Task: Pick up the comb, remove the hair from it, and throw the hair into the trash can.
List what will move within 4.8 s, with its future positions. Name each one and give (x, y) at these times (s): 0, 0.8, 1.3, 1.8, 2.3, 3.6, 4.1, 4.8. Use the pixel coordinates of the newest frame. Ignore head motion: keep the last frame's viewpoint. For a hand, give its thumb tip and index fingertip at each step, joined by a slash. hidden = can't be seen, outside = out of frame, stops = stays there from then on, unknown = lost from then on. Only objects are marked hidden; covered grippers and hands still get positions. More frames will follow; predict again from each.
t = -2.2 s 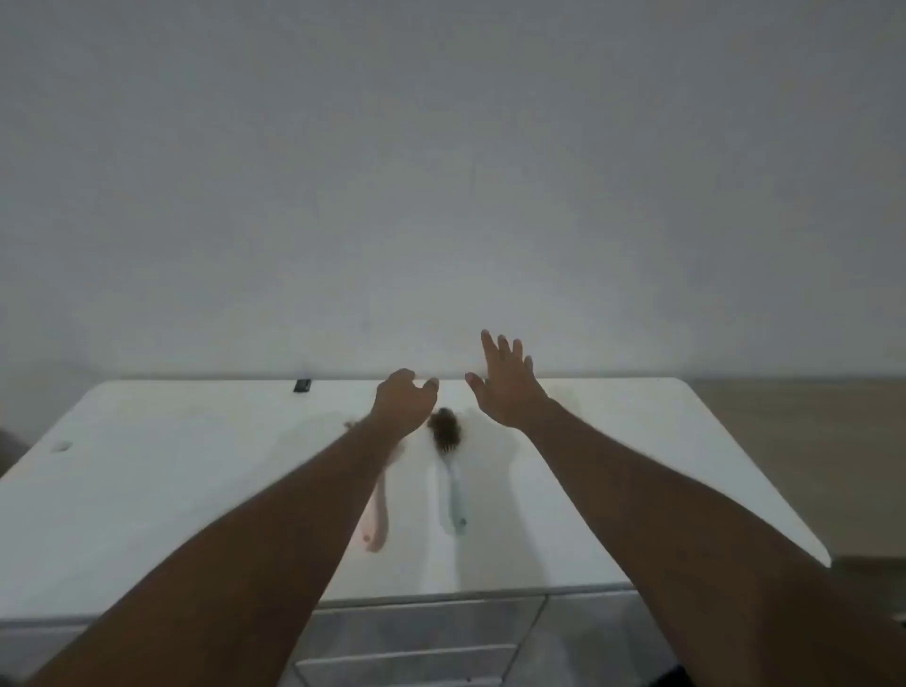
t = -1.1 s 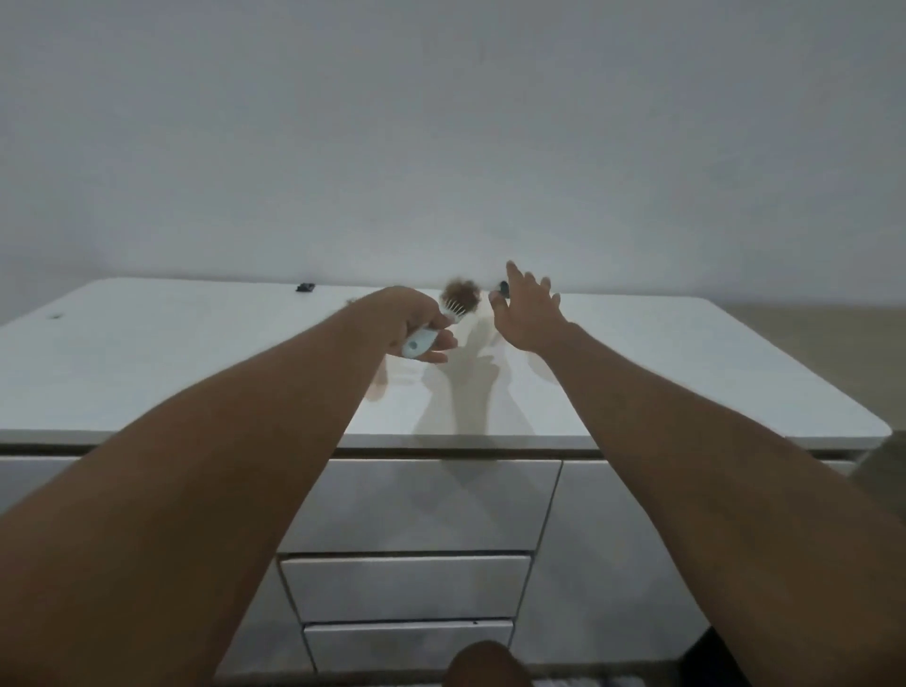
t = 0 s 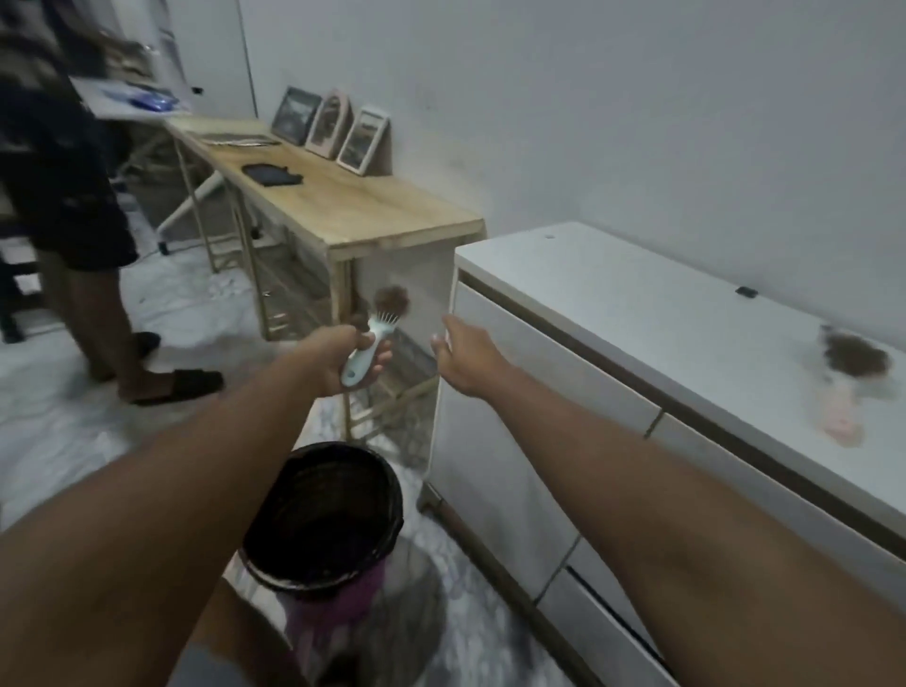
light blue hairbrush: (375, 336) (312, 484) (305, 498) (301, 507) (294, 515) (300, 520) (301, 511) (294, 523)
clump of brown hair: (391, 302) (328, 445) (317, 457) (307, 474) stops
left hand: (373, 344)/(391, 351) (308, 493)/(326, 494) (306, 501)/(315, 503) (302, 523)/(308, 520) (292, 523)/(302, 520) (298, 530)/(309, 525) (298, 522)/(311, 516) (298, 535)/(302, 533)
right hand: (436, 339)/(445, 326) (349, 447)/(357, 432) (334, 468)/(334, 470) (360, 447)/(355, 454) (342, 452)/(360, 450) (325, 476)/(324, 480) (362, 475)/(360, 475) (355, 439)/(353, 443)

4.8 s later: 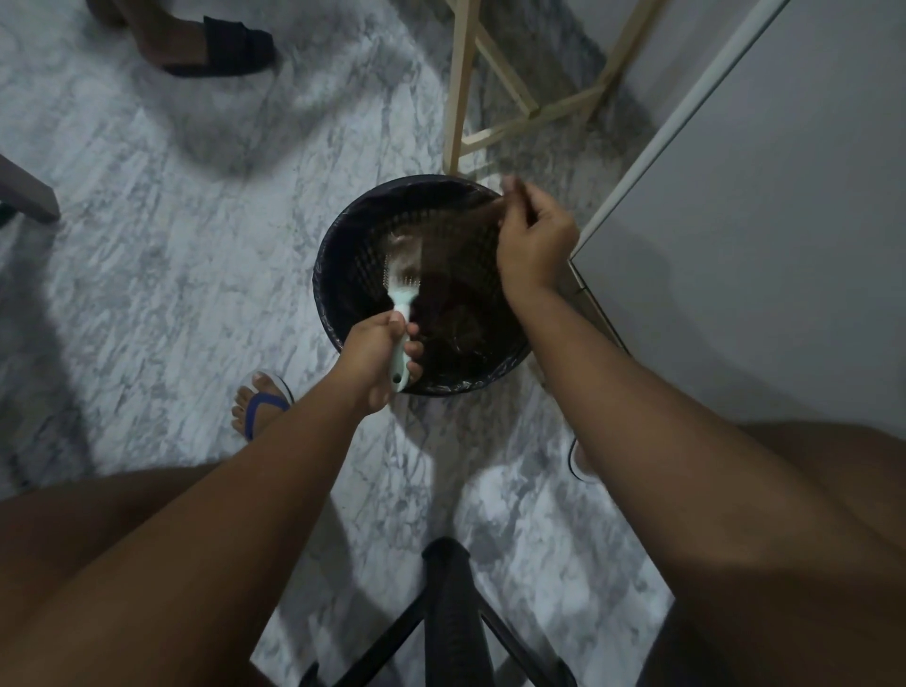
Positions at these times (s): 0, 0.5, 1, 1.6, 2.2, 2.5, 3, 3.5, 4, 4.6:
light blue hairbrush: (402, 309) (404, 304) (405, 307) (412, 300) (401, 313) (426, 302) (438, 311) (430, 301) (413, 304) (428, 300)
clump of brown hair: (420, 245) (416, 250) (453, 228) (464, 224) (474, 221) hidden hidden hidden hidden hidden
left hand: (406, 324)/(414, 325) (404, 317)/(418, 307) (404, 321)/(422, 319) (410, 314)/(424, 313) (398, 330)/(414, 323) (421, 322)/(437, 308) (433, 330)/(451, 329) (425, 323)/(442, 308) (410, 325)/(429, 320) (423, 317)/(444, 318)
right hand: (511, 183)/(502, 189) (454, 242)/(489, 214) (483, 198)/(482, 197) (432, 272)/(445, 224) (509, 201)/(506, 205) (445, 242)/(469, 205) (470, 221)/(468, 231) (452, 236)/(456, 240) (504, 212)/(494, 249) (453, 252)/(455, 270)

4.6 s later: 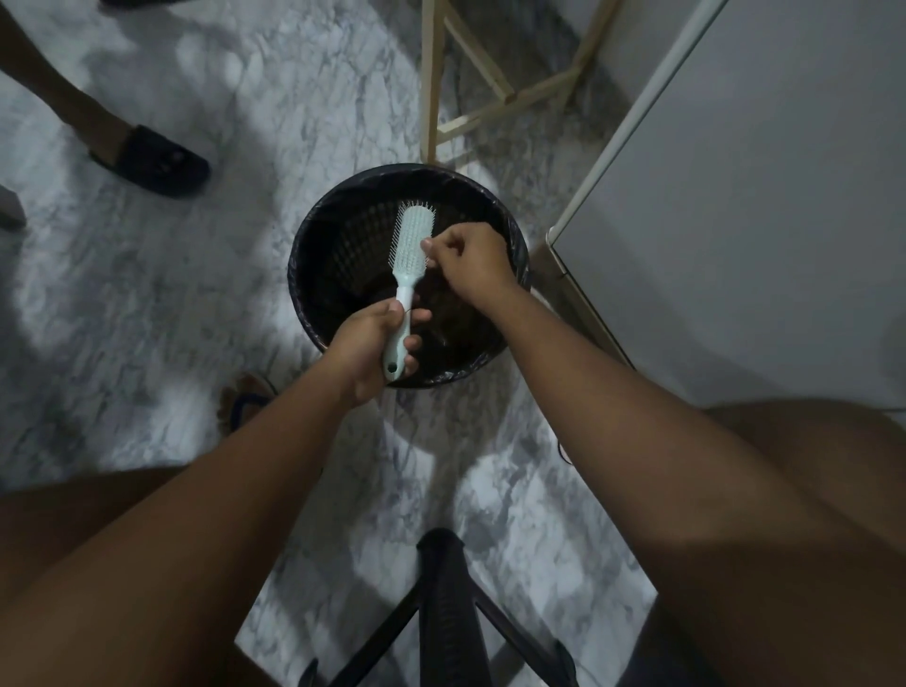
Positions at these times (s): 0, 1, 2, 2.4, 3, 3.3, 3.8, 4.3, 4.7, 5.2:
left hand: (401, 308)/(422, 309) (397, 328)/(418, 315) (405, 316)/(426, 301) (404, 305)/(421, 296) (399, 306)/(413, 304) (409, 307)/(427, 309) (400, 313)/(415, 312) (408, 316)/(416, 311) (414, 327)/(422, 313) (400, 317)/(412, 302)
right hand: (428, 241)/(431, 260) (463, 205)/(454, 210) (418, 247)/(423, 242) (472, 222)/(462, 235) (430, 251)/(428, 267) (419, 249)/(429, 248) (466, 253)/(459, 252) (470, 233)/(456, 242) (399, 217)/(411, 213) (456, 202)/(443, 215)

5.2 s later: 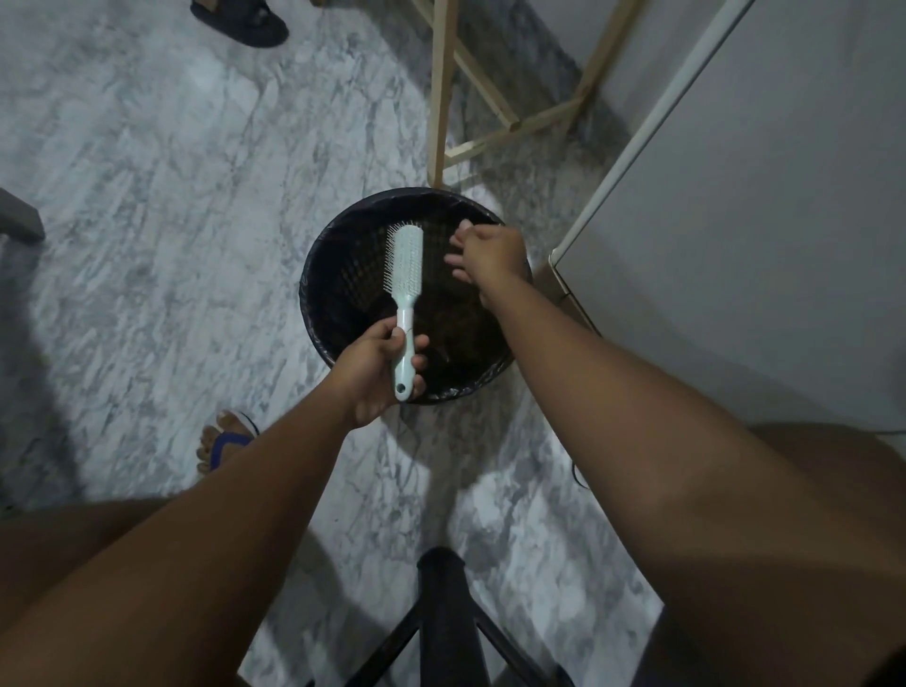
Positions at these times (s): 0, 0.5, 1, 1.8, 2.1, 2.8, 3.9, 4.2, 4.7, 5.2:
light blue hairbrush: (405, 309) (411, 310) (411, 307) (402, 304) (409, 305) (419, 314) (425, 303) (431, 315) (424, 314) (419, 308)
left hand: (407, 335)/(419, 320) (409, 335)/(421, 321) (412, 330)/(423, 319) (401, 329)/(416, 318) (408, 329)/(422, 319) (414, 341)/(428, 329) (425, 329)/(434, 320) (432, 343)/(438, 334) (422, 341)/(436, 332) (413, 334)/(431, 321)
right hand: (463, 225)/(451, 238) (467, 242)/(453, 252) (431, 267)/(433, 274) (463, 255)/(457, 264) (428, 281)/(435, 267) (482, 205)/(470, 210) (474, 257)/(460, 269) (416, 259)/(456, 236) (466, 228)/(465, 242) (455, 264)/(451, 246)

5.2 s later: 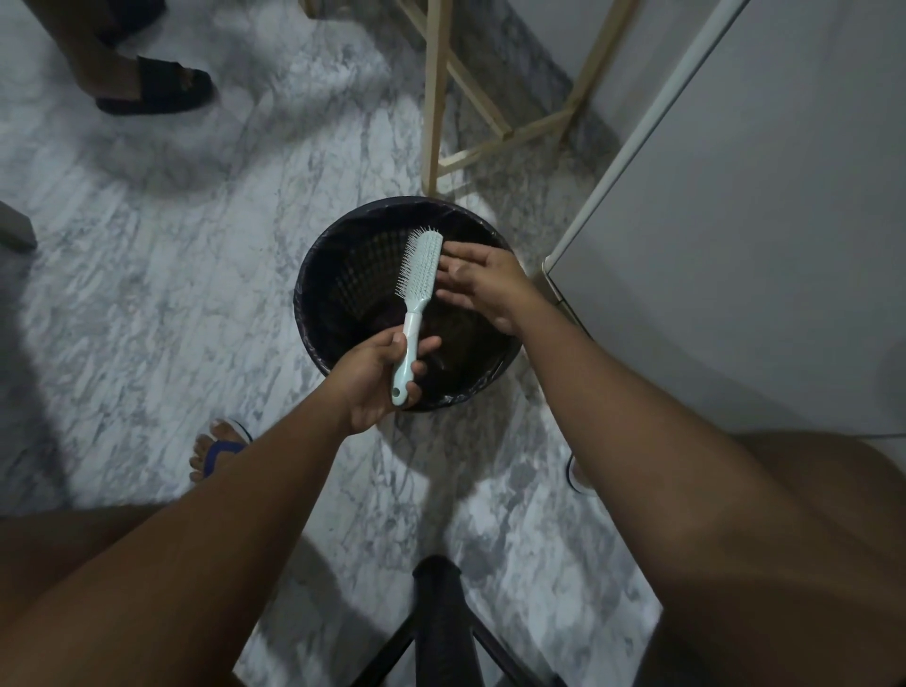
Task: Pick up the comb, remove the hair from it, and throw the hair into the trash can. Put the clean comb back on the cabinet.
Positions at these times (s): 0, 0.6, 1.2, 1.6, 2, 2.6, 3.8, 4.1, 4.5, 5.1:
light blue hairbrush: (413, 316) (420, 324) (410, 312) (413, 326) (415, 326) (402, 310) (394, 336) (401, 330) (414, 173) hidden
left hand: (408, 341)/(426, 329) (414, 351)/(428, 339) (411, 340)/(421, 329) (414, 350)/(421, 341) (412, 354)/(424, 344) (404, 336)/(414, 326) (393, 354)/(407, 356) (397, 350)/(410, 348) (406, 205)/(423, 217) unknown
right hand: (449, 272)/(445, 254) (440, 239)/(442, 239) (414, 293)/(427, 283) (438, 237)/(440, 237) (447, 218)/(445, 238) (444, 244)/(436, 259) (423, 312)/(442, 278) (424, 313)/(441, 275) (487, 129)/(515, 72) unknown

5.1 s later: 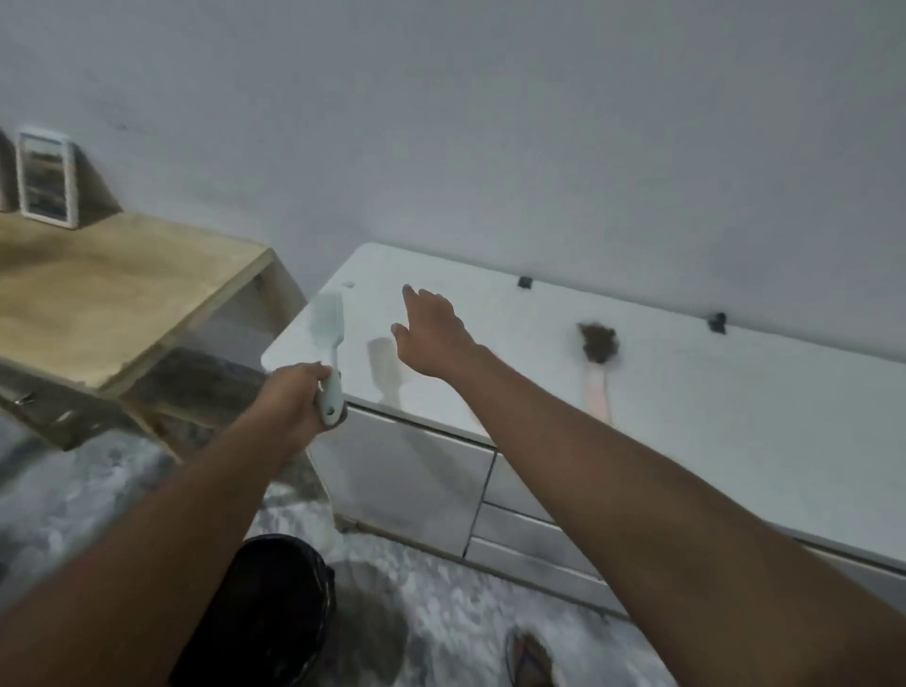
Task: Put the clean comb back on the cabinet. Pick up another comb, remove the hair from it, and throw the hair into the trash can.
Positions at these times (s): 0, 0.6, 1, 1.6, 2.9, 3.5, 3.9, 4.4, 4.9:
light blue hairbrush: (328, 357) (641, 374) (671, 389) (669, 395) (669, 395) hidden hidden hidden hidden
pink hairbrush: (597, 378) (597, 378) (597, 378) (597, 378) (434, 347) (132, 592) (205, 662) (230, 679) (248, 653)
left hand: (329, 376)/(338, 376) (633, 398)/(642, 393) (661, 413)/(664, 416) (637, 364)/(622, 359) (450, 370)/(436, 371) (177, 598)/(171, 600) (234, 663)/(231, 661) (257, 682)/(253, 676) (259, 660)/(271, 652)
right hand: (398, 323)/(411, 295) (688, 376)/(684, 355) (714, 392)/(714, 363) (691, 368)/(694, 340) (484, 347)/(479, 322) (192, 537)/(179, 515) (229, 611)/(218, 581) (234, 617)/(233, 600) (262, 609)/(260, 605)

